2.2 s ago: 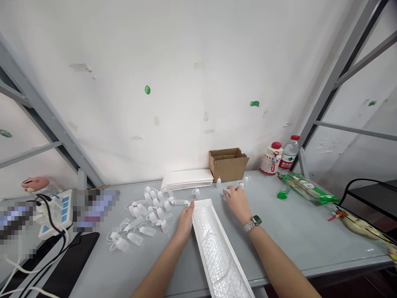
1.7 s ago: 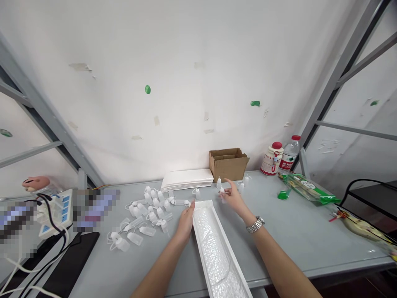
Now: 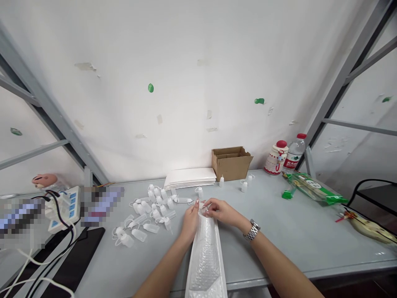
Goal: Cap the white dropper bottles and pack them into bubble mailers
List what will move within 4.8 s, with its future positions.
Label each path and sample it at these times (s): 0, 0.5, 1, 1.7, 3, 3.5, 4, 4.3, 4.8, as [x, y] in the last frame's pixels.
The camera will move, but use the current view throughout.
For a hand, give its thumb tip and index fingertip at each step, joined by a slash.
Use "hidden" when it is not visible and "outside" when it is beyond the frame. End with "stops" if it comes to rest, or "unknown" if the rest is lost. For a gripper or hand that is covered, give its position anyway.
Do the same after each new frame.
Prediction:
white bubble mailer: [206, 255] [206, 254] [213, 248] [212, 250] [225, 243] [294, 204] [278, 218] stops
white dropper bottle: [200, 193] [200, 193] [200, 192] [198, 203] hidden hidden hidden hidden hidden
right hand: [205, 213]/[204, 209] [201, 215]/[210, 218] [199, 188]/[199, 184] [197, 203]/[199, 206] [205, 193]/[211, 199] [270, 210]/[264, 208] [236, 215]/[240, 213] [202, 188]/[202, 181] [194, 176]/[196, 174]

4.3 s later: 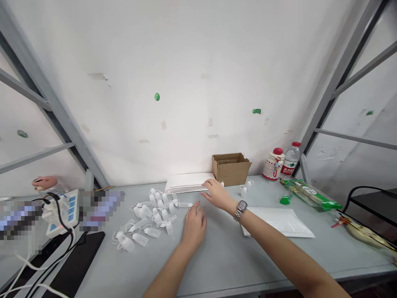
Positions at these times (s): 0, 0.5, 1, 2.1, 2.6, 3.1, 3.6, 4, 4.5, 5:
white bubble mailer: [190, 180] [186, 179] [199, 173] [211, 247] [209, 249] [208, 246] [210, 247] [208, 251] stops
white dropper bottle: [243, 191] [243, 191] [243, 191] [209, 195] [207, 203] hidden hidden hidden hidden hidden
white dropper bottle: [222, 185] [222, 185] [222, 185] [222, 185] [222, 185] [222, 186] [211, 197] [202, 203] hidden hidden
left hand: [204, 214]/[206, 208] [203, 213]/[200, 207] [192, 200]/[185, 191] [210, 211]/[205, 209] [200, 201]/[204, 207] [197, 199]/[202, 207] [198, 199]/[204, 209] stops
right hand: [203, 192]/[202, 186] [195, 180]/[196, 179] [211, 179]/[210, 187] [207, 191]/[207, 189] [205, 203]/[205, 199] [218, 184]/[219, 182] [213, 188]/[213, 185] [202, 203]/[201, 203] [224, 183]/[223, 186] [245, 179]/[244, 180]

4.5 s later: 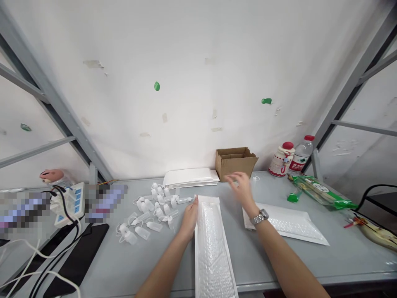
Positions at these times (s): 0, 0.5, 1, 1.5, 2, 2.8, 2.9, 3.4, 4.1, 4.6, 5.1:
white bubble mailer: [285, 223] [285, 223] [285, 223] [285, 223] [285, 223] [247, 197] [248, 189] [251, 193] stops
white bubble mailer: [213, 248] [213, 249] [214, 249] [213, 243] [224, 250] [222, 249] [222, 249] [238, 224] [250, 182] stops
white bubble mailer: [190, 175] [190, 175] [190, 175] [190, 175] [190, 175] [190, 175] [190, 175] [190, 175] [190, 175] [188, 176] [203, 179]
white dropper bottle: [255, 180] [254, 179] [209, 197] hidden hidden hidden hidden hidden hidden hidden hidden
white dropper bottle: [182, 200] [182, 200] [182, 200] [182, 200] [182, 200] [182, 200] [182, 200] [182, 200] [182, 200] [182, 200] [189, 195]
left hand: [200, 195]/[207, 205] [200, 195]/[207, 205] [202, 196]/[208, 204] [192, 192]/[199, 200] [201, 195]/[202, 193] [203, 203]/[201, 196] [203, 203]/[201, 195] [201, 197]/[203, 194] [199, 198]/[200, 197] [198, 198]/[198, 198] [191, 193]/[192, 188]
right hand: [228, 179]/[227, 181] [250, 174]/[249, 176] [208, 196]/[208, 191] [207, 195]/[208, 192] [207, 201]/[206, 200] [228, 204]/[232, 194] [229, 193]/[233, 185] [228, 184]/[231, 189] [226, 193]/[219, 184] [198, 179]/[197, 175] [219, 179]/[219, 187]

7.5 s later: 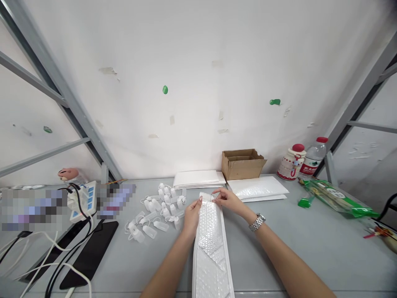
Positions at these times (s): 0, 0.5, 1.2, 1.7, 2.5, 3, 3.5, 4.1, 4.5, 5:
white bubble mailer: [212, 248] [213, 246] [216, 246] [217, 246] [220, 249] [222, 252] [219, 251] [214, 251] [212, 254] [219, 265]
white dropper bottle: hidden hidden hidden hidden [180, 203] [179, 203] [216, 197] hidden hidden hidden
left hand: [205, 198]/[207, 205] [202, 196]/[206, 202] [204, 197]/[208, 203] [204, 197]/[208, 199] [211, 203]/[212, 207] [206, 206]/[205, 204] [206, 200]/[209, 206] [203, 197]/[206, 205] [204, 199]/[207, 208] [212, 211]/[212, 208]
right hand: [212, 200]/[212, 195] [214, 195]/[218, 203] [213, 195]/[212, 196] [214, 192]/[216, 203] [210, 190]/[211, 195] [174, 198]/[175, 201] [216, 184]/[217, 192] [208, 199]/[215, 209] [206, 202]/[214, 212] [181, 218]/[177, 214]

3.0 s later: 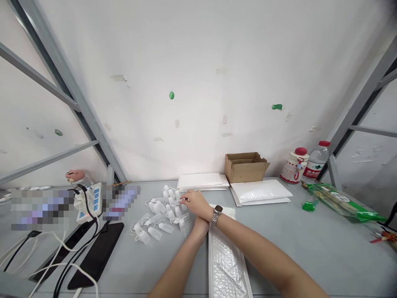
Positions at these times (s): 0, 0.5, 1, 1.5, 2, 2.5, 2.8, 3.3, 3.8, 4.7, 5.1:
white bubble mailer: [227, 254] [224, 253] [219, 252] [217, 255] [224, 267] [224, 265] [225, 256] [226, 255] [220, 258] [215, 257] [215, 256]
white dropper bottle: [184, 204] [220, 199] hidden hidden hidden hidden hidden hidden hidden hidden hidden
white dropper bottle: hidden [178, 212] [178, 212] [178, 212] [182, 213] [184, 215] [206, 194] [221, 201] [220, 205] hidden hidden
left hand: [210, 208]/[209, 206] [210, 202]/[213, 208] [207, 199]/[210, 207] [209, 201]/[211, 210] [216, 213]/[215, 210] [219, 215]/[218, 212] [214, 207]/[215, 213] [207, 199]/[209, 209] [214, 203]/[216, 212] [207, 200]/[208, 210] [208, 200]/[207, 212]
right hand: [179, 200]/[179, 202] [220, 186]/[221, 194] [212, 201]/[219, 211] [210, 204]/[218, 214] [185, 220]/[181, 216] [192, 217]/[189, 216] [208, 200]/[208, 197] [226, 195]/[225, 198] [218, 194]/[218, 199] [210, 204]/[212, 211] [206, 213]/[218, 221]

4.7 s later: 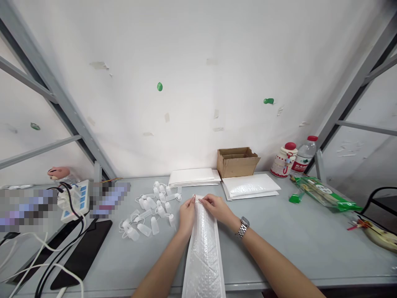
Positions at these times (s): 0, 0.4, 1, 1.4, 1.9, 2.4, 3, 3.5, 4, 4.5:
white bubble mailer: [204, 250] [204, 250] [210, 243] [209, 229] [213, 237] [215, 244] [210, 238] [250, 178] [253, 180] [255, 181]
left hand: [198, 195]/[199, 205] [199, 195]/[198, 207] [190, 191]/[194, 197] [205, 196]/[205, 197] [209, 200]/[208, 199] [212, 203]/[209, 201] [213, 209]/[211, 205] [201, 195]/[206, 195] stops
right hand: [201, 199]/[203, 206] [196, 208]/[208, 215] [202, 203]/[210, 209] [207, 191]/[214, 199] [207, 193]/[207, 197] [212, 196]/[207, 192] [208, 192]/[206, 191] [266, 168]/[266, 168] [236, 188]/[230, 186] [231, 188]/[229, 182]

